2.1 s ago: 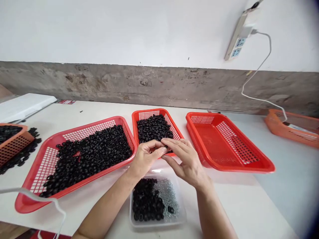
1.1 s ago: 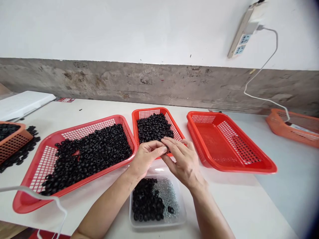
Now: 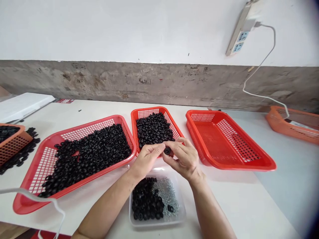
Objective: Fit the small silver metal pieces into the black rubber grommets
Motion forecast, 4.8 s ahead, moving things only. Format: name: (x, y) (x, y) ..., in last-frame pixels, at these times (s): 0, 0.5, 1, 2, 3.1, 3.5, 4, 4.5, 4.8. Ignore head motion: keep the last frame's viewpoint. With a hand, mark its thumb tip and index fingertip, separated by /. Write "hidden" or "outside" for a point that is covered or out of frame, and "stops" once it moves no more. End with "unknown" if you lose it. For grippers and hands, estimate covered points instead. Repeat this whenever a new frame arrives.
left hand: (167, 144)/(170, 158) (170, 151)/(172, 147) (169, 147)/(169, 149) (170, 146)/(171, 147) (165, 142)/(168, 144) (169, 146)/(170, 143) (170, 146)/(170, 145) (171, 147)/(172, 147) (172, 149)/(172, 147)
right hand: (164, 150)/(160, 143) (163, 153)/(159, 143) (162, 148)/(158, 139) (173, 147)/(165, 144) (162, 145)/(159, 138) (166, 145)/(163, 139) (167, 146)/(161, 139) (172, 147)/(165, 143) (173, 147)/(166, 146)

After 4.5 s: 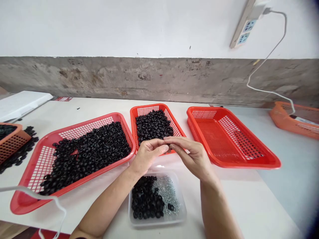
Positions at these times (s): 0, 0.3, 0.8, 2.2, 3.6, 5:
right hand: (172, 145)/(164, 141) (173, 146)/(165, 144) (170, 145)/(164, 143) (173, 145)/(167, 143) (163, 146)/(160, 135) (160, 148)/(159, 136)

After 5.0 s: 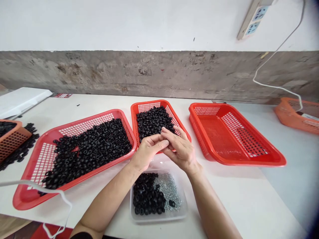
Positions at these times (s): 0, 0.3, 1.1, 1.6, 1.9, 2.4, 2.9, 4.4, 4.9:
black rubber grommet: (169, 144) (166, 139) (167, 140) (168, 140) (169, 141) (165, 156) (156, 193) (160, 197) (160, 201)
left hand: (171, 141)/(173, 142) (168, 138)/(168, 139) (170, 138)/(171, 137) (170, 139)/(173, 140) (170, 138)/(173, 142) (167, 155)/(166, 151) (159, 195)/(160, 188) (160, 201)/(160, 197) (161, 203)/(161, 198)
right hand: (162, 145)/(161, 133) (167, 145)/(163, 133) (165, 142)/(161, 135) (166, 141)/(161, 133) (164, 142)/(160, 134) (162, 158)/(154, 149) (158, 188)/(164, 201) (161, 195)/(166, 208) (164, 203)/(158, 201)

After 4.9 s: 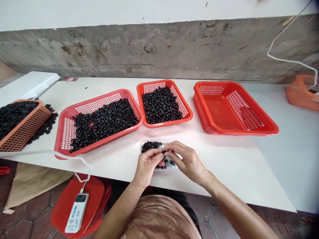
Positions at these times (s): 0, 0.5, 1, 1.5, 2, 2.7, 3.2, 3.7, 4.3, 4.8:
left hand: (164, 154)/(164, 153) (164, 156)/(164, 154) (164, 156)/(164, 155) (165, 155)/(167, 160) (164, 155)/(164, 153) (164, 153)/(163, 150) (165, 153)/(162, 148) (164, 152)/(161, 148) (162, 151)/(158, 147) (164, 149)/(163, 146)
right hand: (167, 153)/(162, 152) (167, 154)/(161, 153) (168, 154)/(162, 153) (169, 156)/(162, 153) (172, 154)/(168, 153) (169, 155)/(163, 154) (168, 154)/(164, 153) (167, 153)/(164, 152) (169, 153)/(161, 151) (166, 154)/(163, 145)

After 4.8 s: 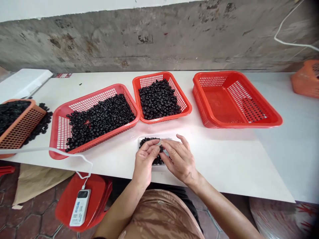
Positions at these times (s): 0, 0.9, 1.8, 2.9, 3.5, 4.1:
black rubber grommet: (161, 149) (162, 153) (164, 154) stops
left hand: (161, 146)/(160, 142) (162, 151)/(163, 155) (164, 154)/(166, 155) (162, 153)/(164, 153) (164, 156)/(166, 161) (165, 158)/(165, 155)
right hand: (163, 151)/(159, 142) (160, 158)/(153, 147) (167, 152)/(158, 150) (161, 155)/(156, 145) (161, 161)/(155, 151) (161, 161)/(158, 148)

